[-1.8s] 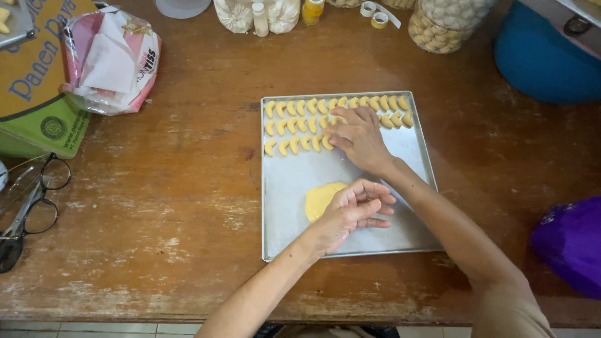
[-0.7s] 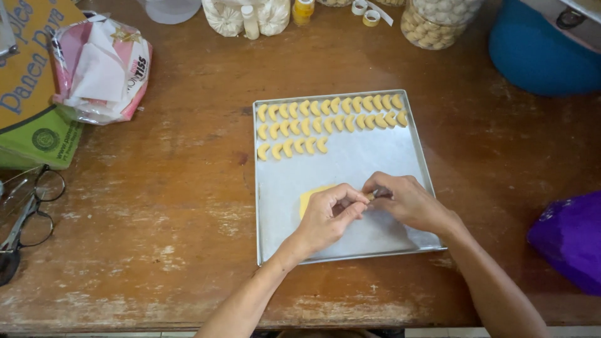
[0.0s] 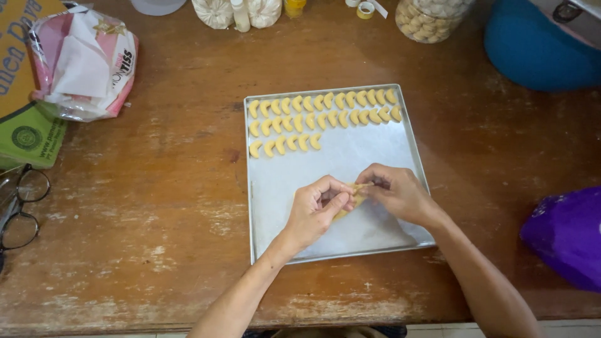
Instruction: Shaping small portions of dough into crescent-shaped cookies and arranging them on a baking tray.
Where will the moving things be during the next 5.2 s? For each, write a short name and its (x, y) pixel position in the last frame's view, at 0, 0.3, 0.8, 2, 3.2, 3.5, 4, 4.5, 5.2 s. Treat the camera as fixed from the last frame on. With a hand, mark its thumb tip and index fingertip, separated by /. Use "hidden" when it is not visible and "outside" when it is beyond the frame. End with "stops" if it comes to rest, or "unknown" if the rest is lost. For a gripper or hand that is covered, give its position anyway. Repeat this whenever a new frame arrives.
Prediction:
small yellow dough piece: (359, 189) (363, 186) (367, 172) (353, 193) (308, 211) (312, 211) (314, 207) (305, 218) (302, 213)
left hand: (347, 195)/(351, 194) (349, 197)/(353, 195) (349, 197)/(354, 194) (336, 185)/(359, 188) (273, 161)/(324, 145) (272, 160)/(325, 143) (288, 164)/(340, 154) (276, 162)/(327, 147) (277, 164)/(325, 150)
right hand: (364, 190)/(362, 186) (366, 186)/(363, 185) (381, 179)/(369, 167) (357, 197)/(353, 183) (322, 259)/(310, 220) (324, 255)/(314, 214) (318, 232)/(317, 192) (322, 257)/(306, 221) (323, 262)/(303, 221)

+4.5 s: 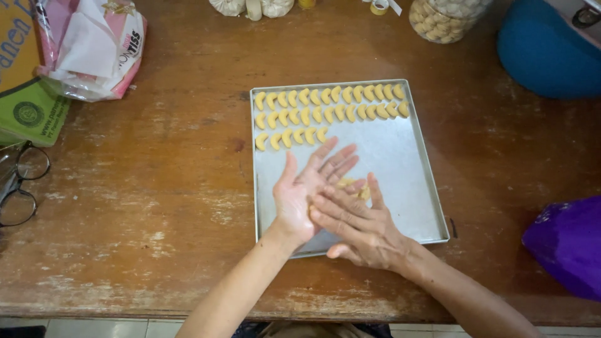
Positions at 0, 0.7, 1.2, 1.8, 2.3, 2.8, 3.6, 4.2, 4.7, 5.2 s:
small yellow dough piece: (312, 210) (309, 205) (332, 204) (361, 189) (361, 186) (344, 139) (332, 134) stops
left hand: (286, 151)/(337, 141) (286, 154)/(334, 143) (304, 157)/(357, 150) (350, 181)/(361, 188) (350, 183)/(359, 186) (367, 206)/(382, 200) (368, 207)/(381, 202) (377, 221)/(385, 213) (363, 224)/(372, 215) (349, 179)/(356, 172)
right hand: (326, 251)/(311, 213) (327, 255)/(308, 213) (338, 215)/(338, 201) (369, 189)/(370, 182) (369, 187)/(370, 180) (349, 139)/(345, 131) (344, 134)/(336, 125) (419, 147)/(417, 141) (413, 158)/(413, 150) (357, 186)/(355, 173)

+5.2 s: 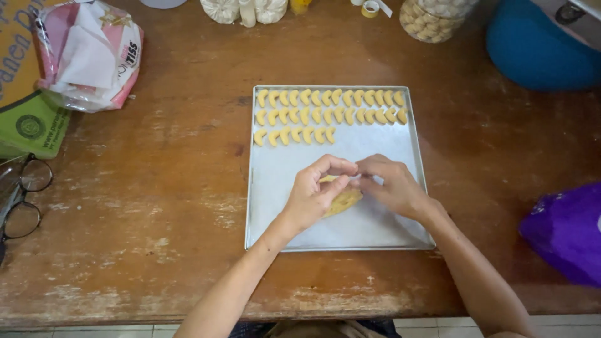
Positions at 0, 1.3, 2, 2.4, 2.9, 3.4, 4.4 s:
right hand: (355, 184)/(352, 172) (361, 204)/(350, 180) (366, 184)/(358, 180) (362, 185)/(354, 176) (362, 183)/(355, 175) (366, 173)/(362, 161) (361, 186)/(362, 175)

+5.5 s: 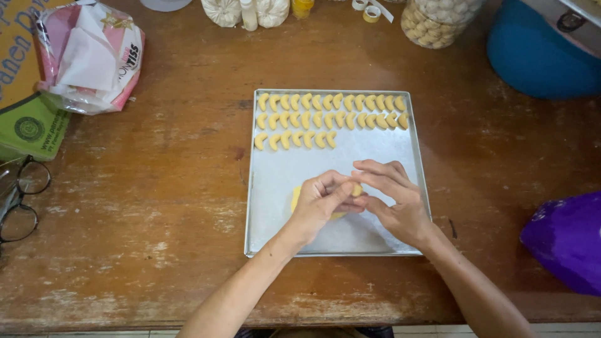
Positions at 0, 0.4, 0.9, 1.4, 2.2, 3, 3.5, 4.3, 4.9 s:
small yellow dough piece: (356, 190) (344, 174) (332, 169) (346, 182) (358, 191) (336, 203) (323, 210) stops
left hand: (350, 184)/(359, 184) (338, 177)/(345, 168) (331, 172)/(332, 164) (346, 187)/(347, 171) (338, 175)/(362, 186) (283, 154)/(331, 141) (301, 160)/(353, 155) (284, 154)/(334, 145) (301, 162)/(347, 156)
right hand: (363, 201)/(357, 177) (368, 187)/(365, 164) (352, 202)/(348, 189) (362, 186)/(361, 175) (362, 195)/(361, 184) (330, 254)/(311, 212) (328, 238)/(319, 197) (328, 263)/(308, 214) (334, 230)/(328, 187)

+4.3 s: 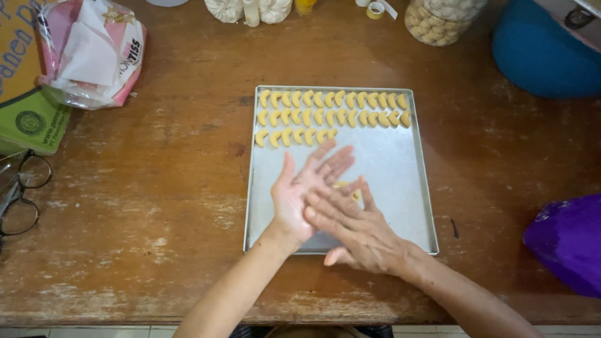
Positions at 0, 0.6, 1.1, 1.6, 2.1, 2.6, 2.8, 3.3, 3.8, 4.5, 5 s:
small yellow dough piece: (324, 208) (325, 208) (350, 191) (357, 190) (360, 187) (349, 139) (342, 139) stops
left hand: (284, 152)/(334, 143) (301, 160)/(348, 154) (335, 172)/(357, 175) (344, 181)/(348, 191) (348, 182)/(353, 189) (361, 199)/(370, 195) (361, 199)/(370, 196) (362, 200)/(370, 196) (325, 171)/(331, 166) (330, 173)/(334, 168) (334, 176)/(338, 169)
right hand: (327, 261)/(308, 212) (333, 228)/(328, 185) (361, 194)/(356, 184) (360, 194)/(361, 181) (365, 188)/(364, 177) (355, 140)/(350, 130) (348, 140)/(343, 130) (353, 136)/(347, 128) (361, 207)/(352, 180) (350, 205)/(351, 188) (359, 201)/(360, 192)

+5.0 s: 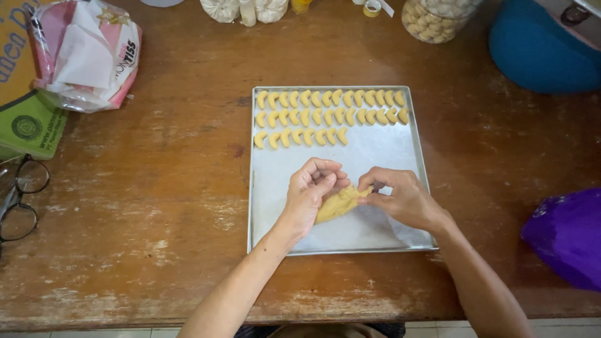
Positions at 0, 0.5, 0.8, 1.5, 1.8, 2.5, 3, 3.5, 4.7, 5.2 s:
small yellow dough piece: (364, 192) (371, 174) (359, 183) (355, 188) (353, 186) (361, 187) (344, 193) (326, 198) (311, 203) hidden
left hand: (334, 175)/(339, 169) (342, 181)/(349, 174) (353, 190)/(358, 177) (349, 188)/(353, 168) (348, 184)/(355, 175) (338, 178)/(366, 181) (298, 158)/(343, 151) (301, 156)/(353, 152) (287, 154)/(337, 142) (286, 154)/(331, 144)
right hand: (360, 200)/(361, 191) (381, 194)/(375, 172) (367, 189)/(363, 180) (364, 191)/(358, 181) (359, 195)/(355, 180) (362, 193)/(361, 182) (325, 246)/(314, 206) (327, 220)/(324, 185) (326, 246)/(312, 200) (322, 256)/(307, 202)

